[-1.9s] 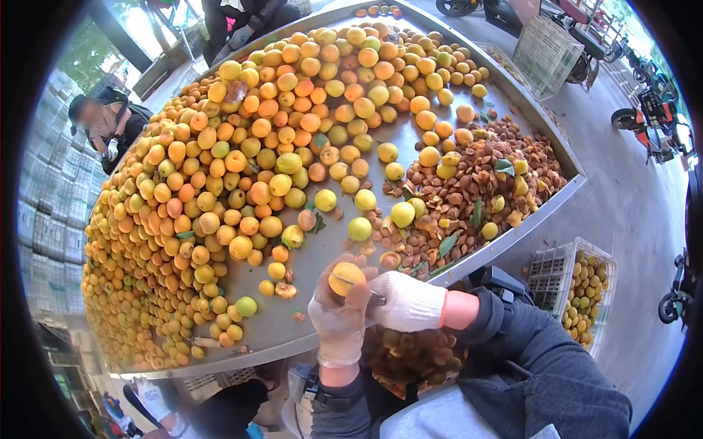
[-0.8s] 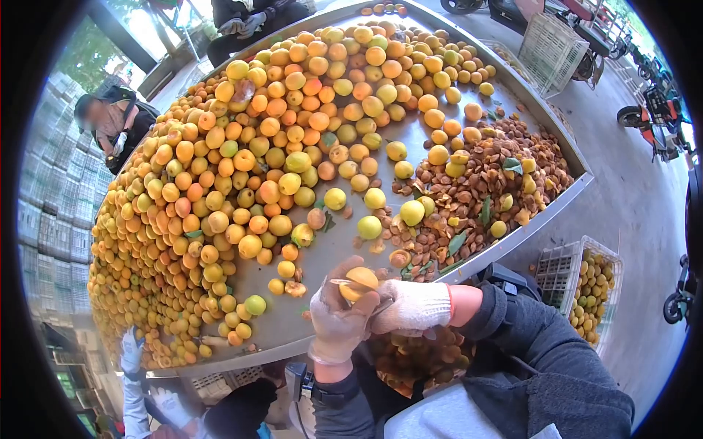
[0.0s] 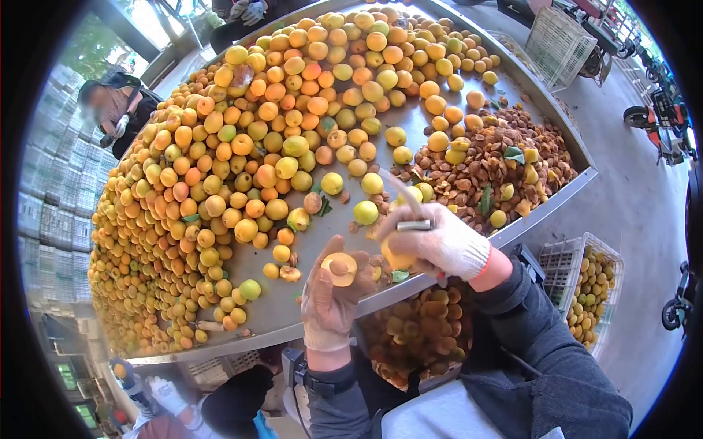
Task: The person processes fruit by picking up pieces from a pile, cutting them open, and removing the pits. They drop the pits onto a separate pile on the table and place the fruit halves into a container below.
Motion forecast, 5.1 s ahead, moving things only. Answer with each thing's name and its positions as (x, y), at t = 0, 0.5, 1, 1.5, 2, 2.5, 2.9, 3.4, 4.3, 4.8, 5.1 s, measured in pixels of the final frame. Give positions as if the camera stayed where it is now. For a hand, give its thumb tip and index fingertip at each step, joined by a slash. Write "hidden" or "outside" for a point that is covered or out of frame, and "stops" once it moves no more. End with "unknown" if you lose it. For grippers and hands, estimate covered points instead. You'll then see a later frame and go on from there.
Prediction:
curved knife with red handle: (415, 223) (466, 203) (442, 187) (424, 182) (418, 187) (370, 226) (362, 266) (397, 226) (437, 192) (431, 185) (568, 249)
large orange apricot: (339, 269) (385, 273) (370, 263) (357, 255) (366, 256) (339, 246) (335, 255) (418, 335) hidden hidden hidden
blemished yellow-green apricot: (298, 219) (298, 219) (298, 219) (298, 219) (298, 219) (298, 219) (298, 219) (298, 219) (308, 211) (396, 199) (579, 187)
left hand: (317, 271)/(338, 242) (358, 261)/(390, 257) (369, 248)/(380, 241) (329, 237)/(357, 225) (341, 234)/(369, 224) (319, 237)/(335, 221) (319, 249)/(333, 235) (409, 320)/(420, 301) (320, 213)/(302, 199) (406, 225)/(364, 173) (461, 282)/(426, 223)
right hand: (393, 244)/(384, 242) (432, 198)/(425, 180) (408, 185)/(402, 175) (396, 175)/(393, 163) (392, 178)/(391, 168) (351, 230)/(339, 216) (358, 272)/(342, 258) (371, 237)/(368, 233) (409, 198)/(403, 194) (428, 197)/(395, 187) (590, 191)/(573, 186)

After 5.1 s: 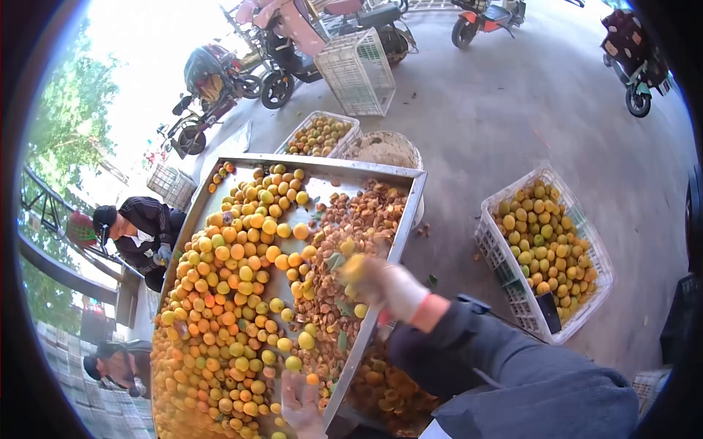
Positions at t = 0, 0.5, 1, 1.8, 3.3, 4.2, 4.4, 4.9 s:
curved knife with red handle: (382, 316) (365, 250) (315, 319) (297, 376) (295, 393) (299, 396) (300, 396) (286, 379)
small orange apricot: (312, 380) (312, 380) (312, 380) (340, 367) (329, 373) stops
left hand: (312, 392)/(286, 370) (322, 411)/(305, 403) (302, 398)/(289, 392) (289, 391)/(275, 379) (283, 394)/(274, 386) (288, 396)/(276, 387) (289, 398)/(279, 388) (298, 390)/(283, 382)
right hand: (367, 259)/(351, 272) (335, 210)/(326, 217) (294, 319)/(293, 319) (294, 387)/(293, 380) (297, 399)/(290, 393) (301, 399)/(293, 392) (303, 408)/(303, 403) (284, 394)/(282, 380)

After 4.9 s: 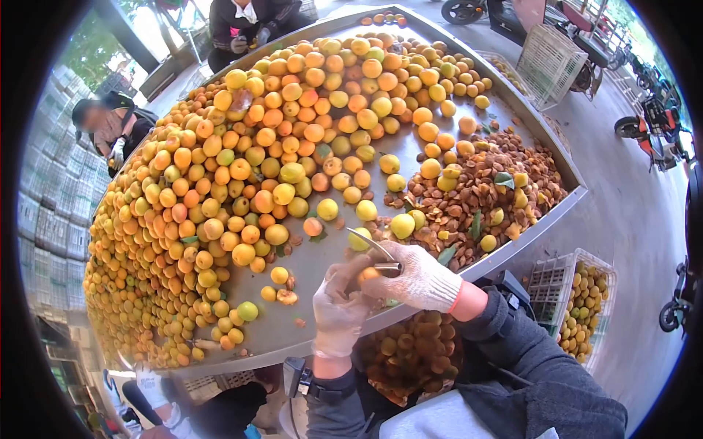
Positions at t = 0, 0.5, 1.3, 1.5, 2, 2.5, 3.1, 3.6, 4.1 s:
curved knife with red handle: (386, 262) (438, 219) (420, 193) (421, 196) (433, 185) (367, 251) (371, 296) (457, 204) (405, 245)
small orange apricot: (370, 275) (351, 273) (365, 263) (359, 257) (326, 269) (323, 276) (358, 301) (426, 336) hidden
yellow-orange apricot: (279, 275) (279, 275) (279, 275) (279, 275) (279, 275) (279, 275) (279, 275) (279, 275) (293, 267)
left hand: (379, 285)/(366, 260) (344, 281)/(345, 255) (359, 263)/(370, 251) (355, 258)/(366, 248) (339, 259)/(322, 244) (295, 266)/(317, 250) (343, 290)/(355, 265) (373, 313)/(367, 295) (302, 276)/(289, 258)
right hand: (369, 281)/(369, 257) (414, 208)/(400, 208) (401, 177)/(387, 178) (396, 181)/(384, 178) (415, 167)/(403, 166) (343, 266)/(337, 258) (378, 297)/(372, 286) (435, 210)/(427, 201) (387, 256)/(376, 248)

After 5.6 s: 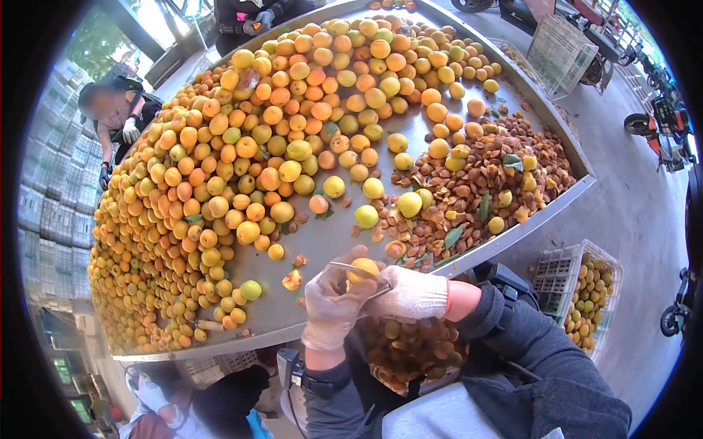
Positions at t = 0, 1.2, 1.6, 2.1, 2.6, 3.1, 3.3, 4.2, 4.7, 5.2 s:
curved knife with red handle: (376, 285) (461, 188) (444, 181) (435, 171) (348, 262) (362, 269) (400, 217) (431, 213) (384, 251) (372, 275)
yellow-orange apricot: (362, 272) (380, 250) (387, 242) (334, 248) (331, 248) (342, 267) (348, 276) hidden hidden hidden
small yellow apricot: (276, 251) (276, 251) (276, 251) (276, 251) (276, 251) (276, 251) (276, 251) (279, 248) (330, 241) (339, 252)
left hand: (376, 279)/(360, 250) (363, 247)/(374, 233) (380, 243)/(383, 233) (345, 240)/(326, 226) (315, 241)/(336, 234) (339, 259)/(345, 260) (344, 273)/(348, 262) (275, 256)/(270, 253) (321, 257)/(307, 233) (334, 267)/(324, 238)
right hand: (371, 310)/(368, 313) (433, 174)/(431, 161) (416, 172)/(413, 161) (409, 163)/(407, 154) (358, 266)/(342, 250) (362, 272)/(354, 260) (375, 231)/(376, 231) (407, 222)/(397, 211) (372, 265)/(362, 256) (366, 284)/(355, 267)

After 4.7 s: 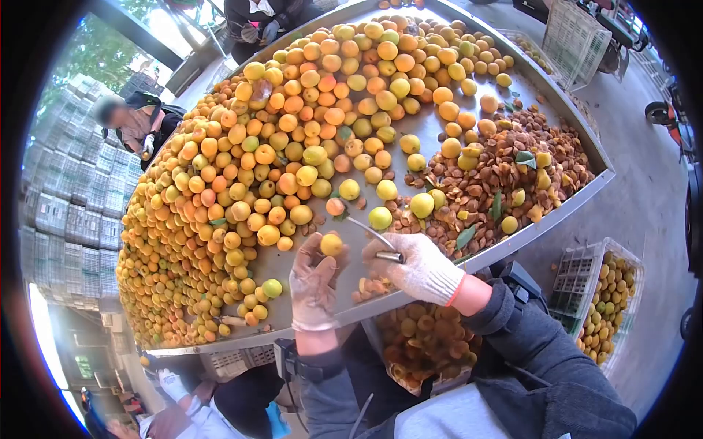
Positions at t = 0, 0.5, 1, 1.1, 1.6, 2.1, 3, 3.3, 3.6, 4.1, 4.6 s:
curved knife with red handle: (390, 252) (380, 276) (380, 272) (379, 268) (384, 281) (385, 270) (398, 232) (402, 221) (439, 196) (442, 196) (437, 181)
small yellow apricot: (331, 245) (345, 253) (356, 257) (355, 254) (363, 264) (362, 255) (354, 248) (351, 246) (365, 246) (393, 247) (362, 239)
left hand: (331, 258)/(319, 236) (341, 268)/(334, 240) (359, 270)/(342, 242) (358, 266)/(343, 239) (373, 272)/(359, 245) (375, 260)/(355, 239) (386, 258)/(376, 231) (350, 251)/(347, 228) (360, 251)/(361, 229) (392, 248)/(391, 233) (365, 242)/(366, 225)
right hand: (378, 266)/(369, 258) (373, 284)/(364, 267) (376, 280)/(367, 269) (373, 279)/(366, 268) (378, 296)/(363, 297) (379, 275)/(378, 264) (376, 248)/(376, 230) (384, 242)/(380, 239) (411, 195)/(409, 183) (410, 188)/(409, 172) (427, 156)/(429, 150)

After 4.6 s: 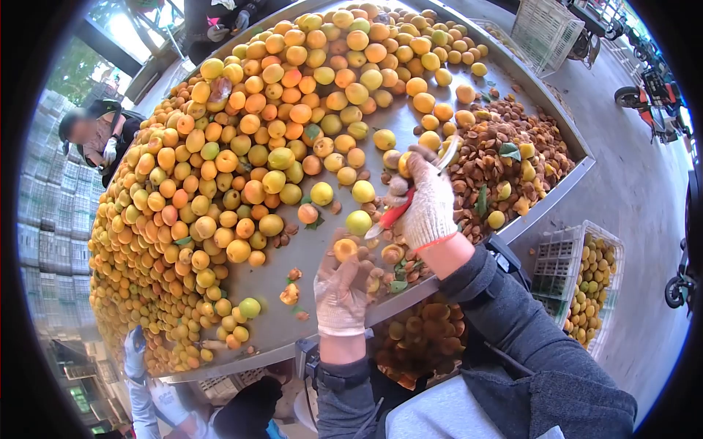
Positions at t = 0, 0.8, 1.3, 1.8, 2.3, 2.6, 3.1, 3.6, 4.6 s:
curved knife with red handle: (423, 181) (426, 182) (407, 192) (371, 258) (368, 267) (364, 290) (367, 287) (368, 297) (391, 242)
small yellow apricot: (345, 250) (404, 341) hidden hidden hidden hidden hidden hidden hidden
small golden apricot: (256, 258) (256, 258) (259, 256) (321, 262) (315, 268) (323, 278) (347, 283) (348, 289) (342, 277)
large yellow-orange apricot: (238, 250) (238, 250) (238, 250) (270, 285) (269, 273) stops
left hand: (350, 255)/(347, 233) (398, 344)/(413, 321) (260, 255)/(252, 266) (315, 275)/(302, 249) (317, 279)/(307, 250) (324, 288)/(315, 256) (364, 289)/(339, 261) (367, 293)/(341, 263) (334, 280)/(332, 248)
right hand: (412, 154)/(413, 147) (397, 186)/(389, 172) (382, 202)/(376, 190) (353, 275)/(345, 263) (354, 280)/(349, 269) (361, 299)/(351, 291) (372, 299)/(359, 287) (362, 313)/(352, 305) (375, 263)/(368, 258)

